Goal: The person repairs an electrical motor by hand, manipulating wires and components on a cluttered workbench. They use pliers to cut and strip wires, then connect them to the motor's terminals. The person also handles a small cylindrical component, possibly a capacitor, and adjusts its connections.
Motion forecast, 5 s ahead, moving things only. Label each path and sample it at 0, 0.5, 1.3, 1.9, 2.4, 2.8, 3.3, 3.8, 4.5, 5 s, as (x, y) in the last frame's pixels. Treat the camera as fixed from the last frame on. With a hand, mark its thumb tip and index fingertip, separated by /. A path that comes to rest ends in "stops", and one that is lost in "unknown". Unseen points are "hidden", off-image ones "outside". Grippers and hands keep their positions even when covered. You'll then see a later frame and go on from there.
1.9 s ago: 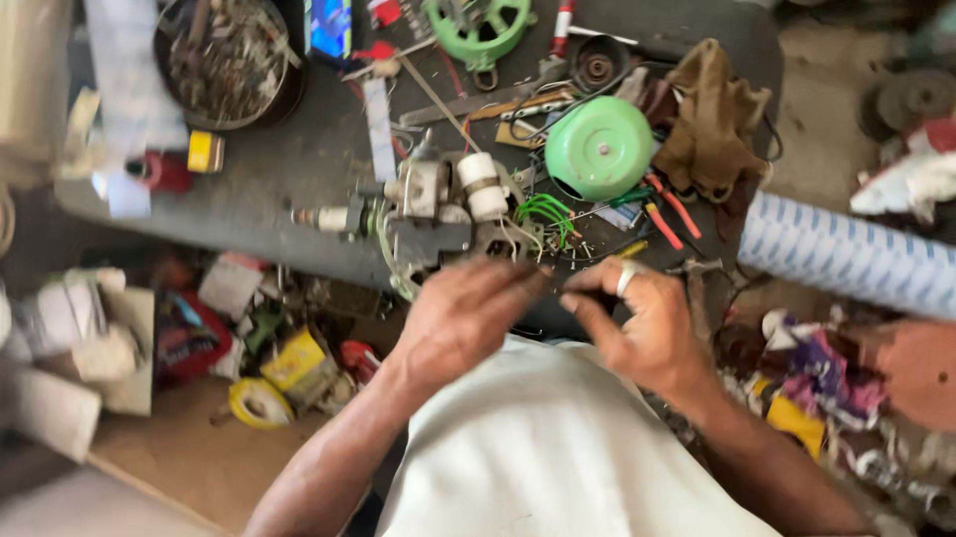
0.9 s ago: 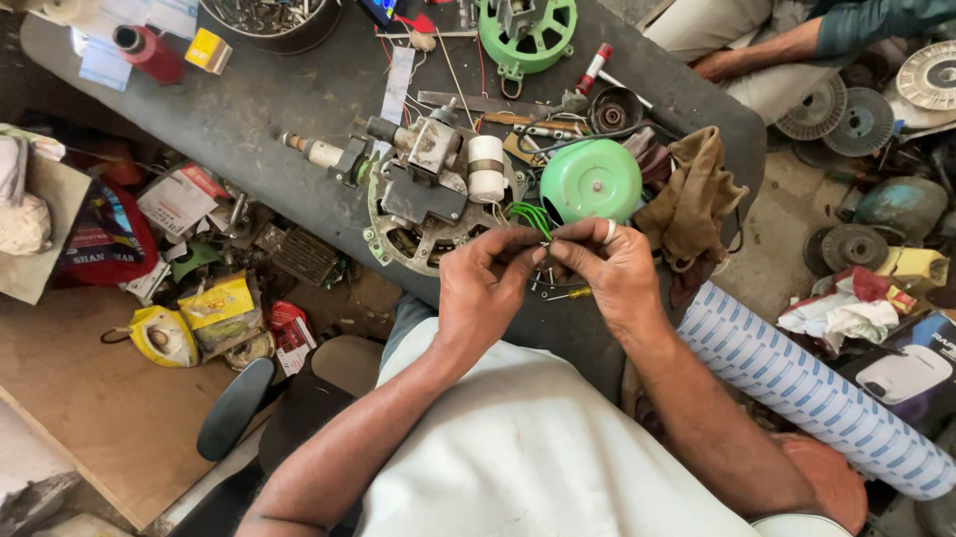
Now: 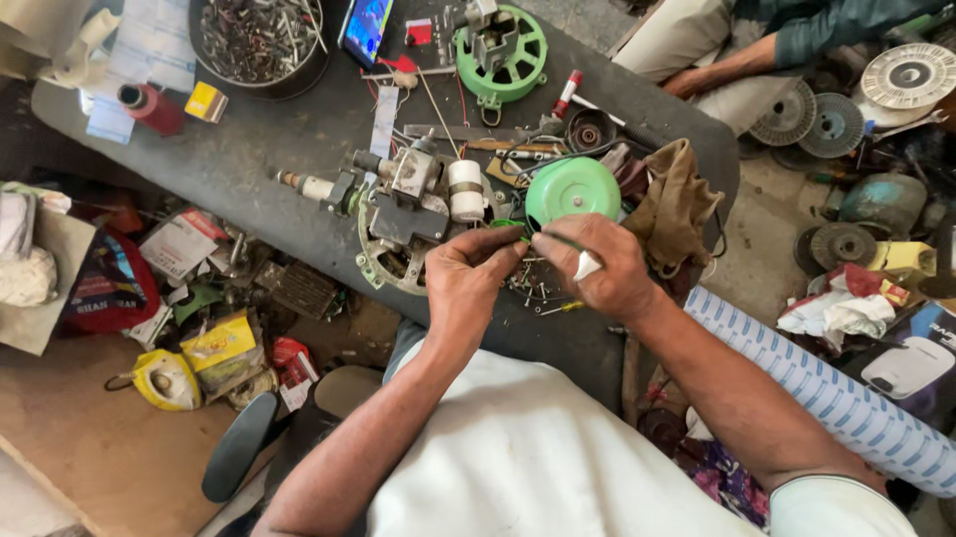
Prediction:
red-handled pliers: (644, 256) (644, 256) (644, 256) (644, 256) (644, 256) (644, 256) (644, 256) (615, 259) (591, 276) (580, 274)
bunch of green and white motor wires: (511, 228) (507, 227) (528, 235) (525, 239) (515, 237) (530, 233) (520, 232) (514, 237) stops
left hand: (520, 249)/(520, 232) (517, 248)/(521, 232) (522, 255)/(526, 238) (521, 257)/(523, 240) (522, 257)/(523, 240) (525, 251)/(527, 236) (526, 253)/(520, 237) (511, 257)/(511, 250) (500, 256)/(505, 247) (502, 258)/(507, 248)
right hand: (544, 251)/(537, 239) (540, 256)/(537, 238) (560, 269)/(545, 254) (560, 255)/(549, 247) (552, 241)/(546, 258) (541, 252)/(549, 240) (619, 278)/(632, 263) (607, 282)/(622, 262) (646, 314)/(640, 308) (639, 304)/(633, 300)

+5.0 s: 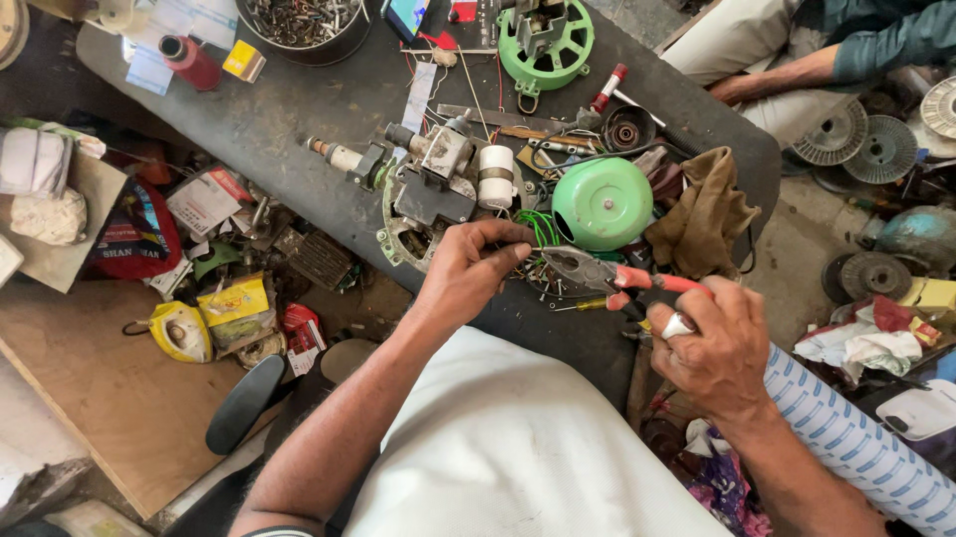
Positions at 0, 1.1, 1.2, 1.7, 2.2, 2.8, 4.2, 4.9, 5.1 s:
red-handled pliers: (615, 277) (625, 285) (612, 308) (615, 284) (675, 285) (671, 261) stops
terminal block with small white capacitor: hidden hidden hidden hidden hidden hidden (523, 230) (583, 263) (604, 280)
bunch of green and white motor wires: (538, 228) (532, 226) (529, 222) (534, 226) (545, 212) (558, 210) stops
left hand: (528, 250)/(534, 240) (533, 235)/(531, 232) (530, 236)/(529, 231) (533, 237)/(531, 234) (545, 230)/(547, 203) (511, 301)/(510, 287) (491, 301)/(497, 296) (582, 281)/(580, 263) (596, 292)/(593, 267)
right hand: (662, 317)/(657, 311) (627, 328)/(628, 315) (623, 344)/(621, 320) (637, 325)/(634, 313) (655, 311)/(675, 301) (540, 282)/(552, 265) (553, 265)/(550, 253) (568, 305)/(571, 295) (618, 303)/(620, 298)

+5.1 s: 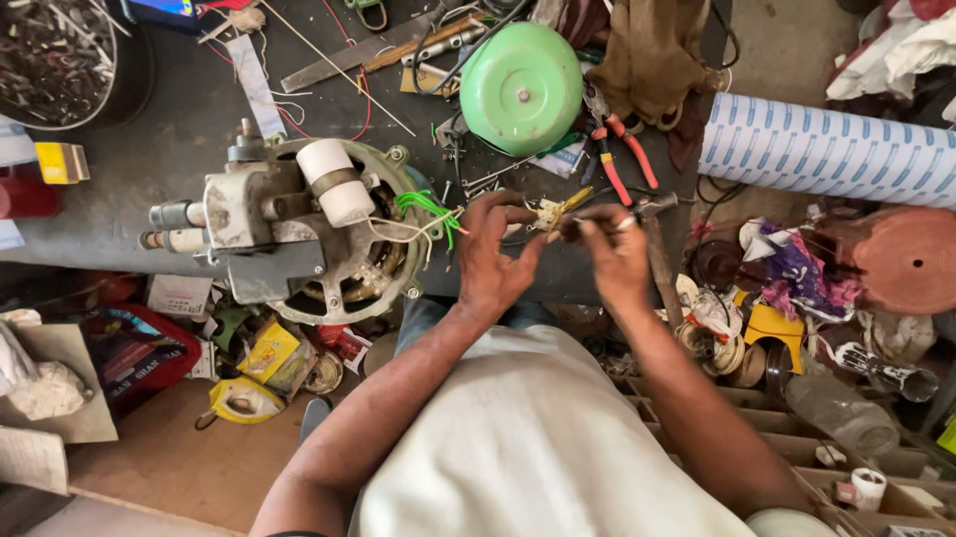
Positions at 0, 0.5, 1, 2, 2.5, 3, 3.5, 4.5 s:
terminal block with small white capacitor: (547, 215) (567, 236) (549, 211) (577, 178) (553, 218) (547, 227) (561, 235) (567, 236)
left hand: (544, 239)/(523, 220) (572, 249)/(569, 210) (546, 227)/(531, 192) (577, 193)/(581, 168) (545, 223)/(541, 195) (539, 233)/(534, 205) (558, 241)/(548, 211) (561, 242)/(553, 210)
right hand: (579, 223)/(578, 217) (607, 227)/(606, 218) (618, 163)/(614, 161) (604, 181)/(611, 169) (582, 179)/(586, 177) (590, 218)/(591, 202) (581, 237)/(582, 220) (592, 242)/(598, 232)

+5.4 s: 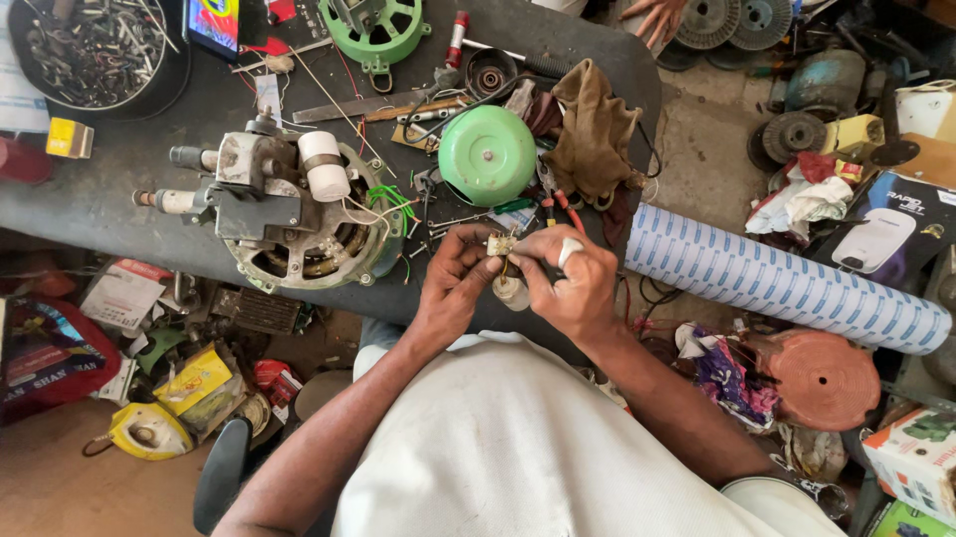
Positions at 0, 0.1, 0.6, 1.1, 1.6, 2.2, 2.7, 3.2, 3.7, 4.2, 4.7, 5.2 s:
yellow-handled screwdriver: (505, 253) (505, 253) (505, 253) (505, 253) (505, 253) (505, 253) (488, 256) (484, 247) (493, 264) (476, 265) (477, 268) (480, 276)
terminal block with small white capacitor: (503, 257) (503, 253) (507, 252) (537, 248) (471, 285) (451, 292) (454, 294) (457, 291) stops
left hand: (497, 262)/(495, 236) (496, 260)/(495, 237) (502, 259)/(500, 239) (538, 255)/(534, 231) (477, 280)/(475, 275) (458, 293)/(447, 275) (461, 294)/(452, 284) (463, 290)/(453, 280) (468, 289)/(458, 278) (468, 289)/(460, 284) stops
right hand: (522, 253)/(523, 245) (519, 257)/(521, 246) (524, 263)/(527, 253) (556, 267)/(544, 251) (506, 299)/(500, 284) (516, 275)/(515, 253) (515, 268)/(511, 258) (504, 268)/(492, 255) (508, 294)/(504, 275) (488, 300)/(483, 279) (488, 299)/(484, 282) (490, 300)/(492, 293)

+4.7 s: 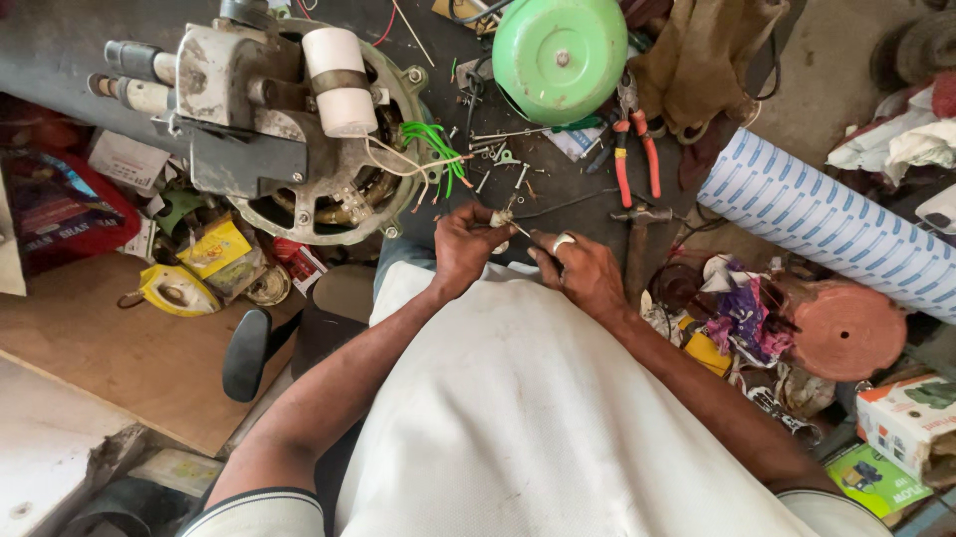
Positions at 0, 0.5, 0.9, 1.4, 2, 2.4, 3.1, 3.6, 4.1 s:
yellow-handled screwdriver: (538, 243) (535, 243) (527, 241) (544, 243) (621, 341) (618, 363) (677, 291) (599, 263) (583, 228)
terminal block with small white capacitor: (500, 222) (502, 223) (497, 222) (517, 224) (605, 296) (598, 312) (529, 246) (539, 232) (520, 193)
left hand: (510, 224)/(500, 220) (512, 229)/(503, 224) (508, 232)/(499, 225) (515, 222)/(506, 212) (578, 299)/(546, 302) (578, 336)/(561, 342) (527, 258)/(529, 237) (545, 248)/(534, 226) (530, 203)/(524, 173)
right hand: (534, 252)/(533, 230) (534, 249)/(537, 239) (535, 242)/(530, 250) (547, 249)/(542, 248) (599, 311)/(610, 291) (607, 324)/(612, 300) (634, 259)/(648, 239) (591, 265)/(592, 237) (568, 238)/(569, 213)

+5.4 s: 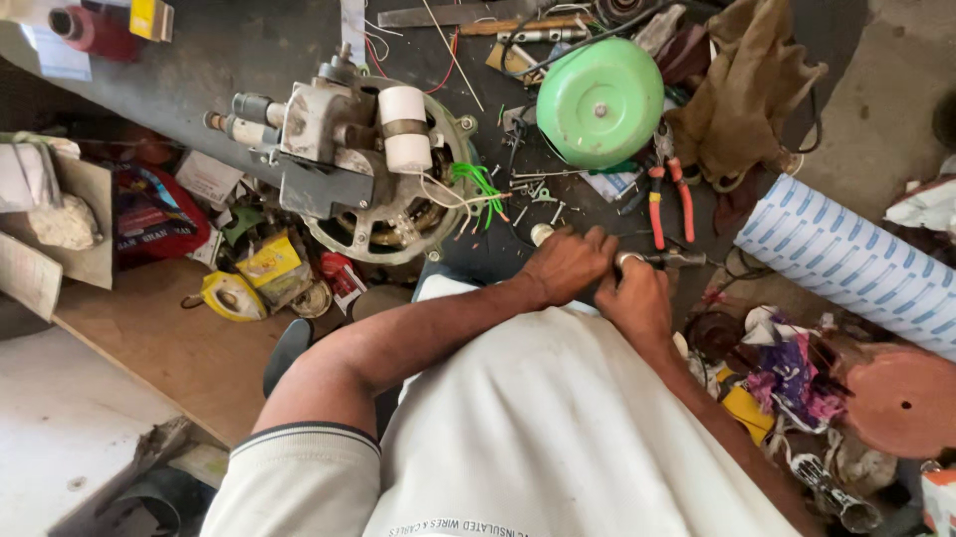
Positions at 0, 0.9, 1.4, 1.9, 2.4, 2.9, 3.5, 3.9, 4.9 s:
yellow-handled screwdriver: hidden (611, 306) (627, 247) (563, 217) (567, 200) (562, 188) (582, 217) (591, 299) (601, 296)
terminal block with small white capacitor: (544, 236) (482, 281) (482, 273) (471, 267) (475, 267) (477, 273) (502, 271) (527, 291) (537, 306)
left hand: (601, 265)/(601, 254) (492, 304)/(480, 278) (465, 289)/(467, 278) (461, 287)/(465, 270) (468, 284)/(465, 289) (472, 287)/(469, 303) (488, 289)/(494, 262) (512, 315)/(532, 273) (527, 322)/(538, 288)
right hand: (608, 273)/(618, 276) (605, 325)/(618, 303) (610, 249)/(617, 235) (558, 220)/(565, 208) (562, 203)/(551, 180) (557, 187)/(553, 174) (552, 221)/(555, 212) (546, 303)/(550, 288) (547, 317)/(552, 273)

